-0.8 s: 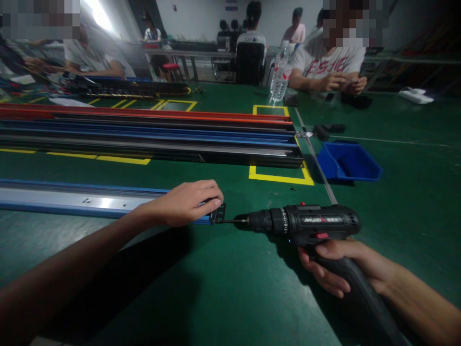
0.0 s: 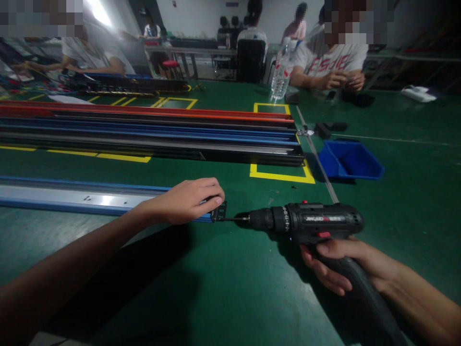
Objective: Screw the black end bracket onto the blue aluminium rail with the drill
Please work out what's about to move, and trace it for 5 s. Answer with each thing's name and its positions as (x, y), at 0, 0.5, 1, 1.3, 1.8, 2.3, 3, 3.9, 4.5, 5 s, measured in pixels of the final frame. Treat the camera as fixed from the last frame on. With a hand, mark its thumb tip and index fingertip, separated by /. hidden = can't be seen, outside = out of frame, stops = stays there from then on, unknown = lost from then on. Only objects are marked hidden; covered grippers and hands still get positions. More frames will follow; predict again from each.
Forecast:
blue aluminium rail: (98, 199) (98, 199) (99, 199) (101, 198) (103, 200) (109, 202) (111, 201) (125, 204) stops
right hand: (322, 251)/(310, 262) (322, 250)/(306, 260) (322, 247)/(306, 257) (319, 243)/(304, 255) (318, 240)/(303, 254) (318, 238)/(302, 252) stops

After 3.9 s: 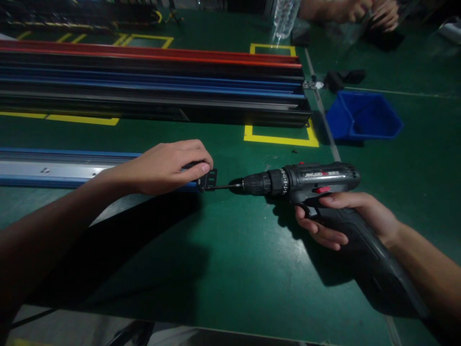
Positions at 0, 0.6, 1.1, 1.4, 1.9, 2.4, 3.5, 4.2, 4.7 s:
blue aluminium rail: (79, 171) (76, 171) (78, 170) (81, 171) (84, 170) (89, 171) (96, 170) (71, 168) (39, 163)

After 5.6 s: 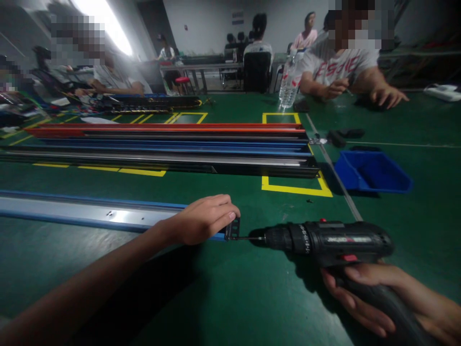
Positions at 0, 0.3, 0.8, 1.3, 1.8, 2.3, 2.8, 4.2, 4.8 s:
blue aluminium rail: (115, 213) (115, 214) (117, 217) (129, 218) (126, 218) (130, 217) (123, 218) (115, 218) (115, 218)

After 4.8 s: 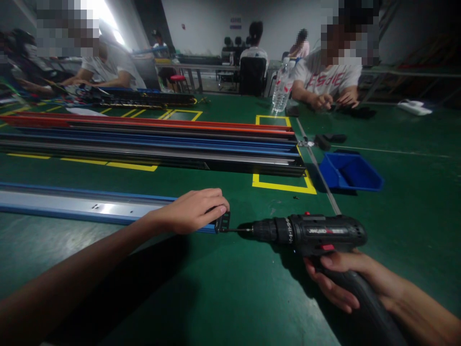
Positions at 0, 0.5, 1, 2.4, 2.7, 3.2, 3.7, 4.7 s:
right hand: (324, 261)/(312, 273) (326, 262)/(313, 273) (323, 262)/(310, 274) (320, 259)/(307, 271) (319, 259)/(307, 271) (321, 258)/(304, 269) (322, 259)/(306, 271) (320, 263)/(311, 274)

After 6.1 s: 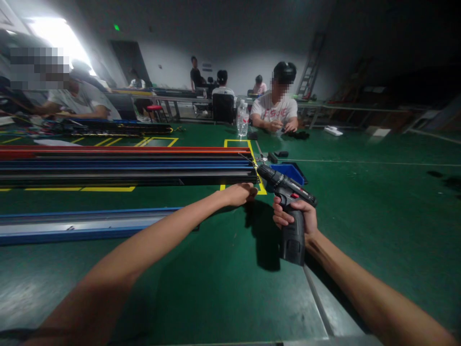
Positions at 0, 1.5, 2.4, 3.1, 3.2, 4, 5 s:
black cordless drill: (290, 192) (264, 216) (264, 214) (265, 215) (265, 215) (266, 210) (264, 211)
left hand: (252, 198)/(254, 200) (197, 196)/(191, 203) (198, 198)/(193, 201) (196, 197)/(192, 200) (198, 197)/(193, 200) (185, 187)/(188, 190) (194, 210)/(180, 219)
right hand: (291, 205)/(281, 199) (269, 237)/(251, 238) (268, 234)/(252, 234) (271, 236)/(252, 236) (271, 236)/(253, 235) (267, 228)/(255, 229) (269, 230)/(254, 232)

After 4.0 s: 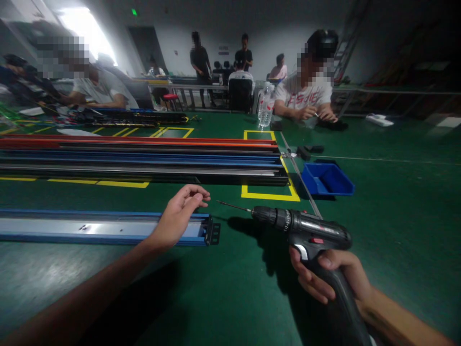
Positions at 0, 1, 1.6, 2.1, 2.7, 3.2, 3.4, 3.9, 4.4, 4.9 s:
black cordless drill: (313, 235) (309, 234) (306, 237) (306, 238) stops
blue aluminium rail: (98, 228) (89, 239) (90, 238) (91, 238) stops
black end bracket: (212, 233) (210, 244) stops
left hand: (203, 193)/(206, 195) (213, 220)/(196, 230) (213, 219)/(198, 229) stops
right hand: (317, 262)/(296, 259) (318, 264)/(295, 264) (319, 272)/(294, 270) (319, 276)/(293, 271) (318, 275)/(291, 271) (316, 275)/(290, 272) (315, 272)/(292, 272) (312, 271)/(291, 274) (308, 270)/(292, 274) (308, 270)/(292, 273)

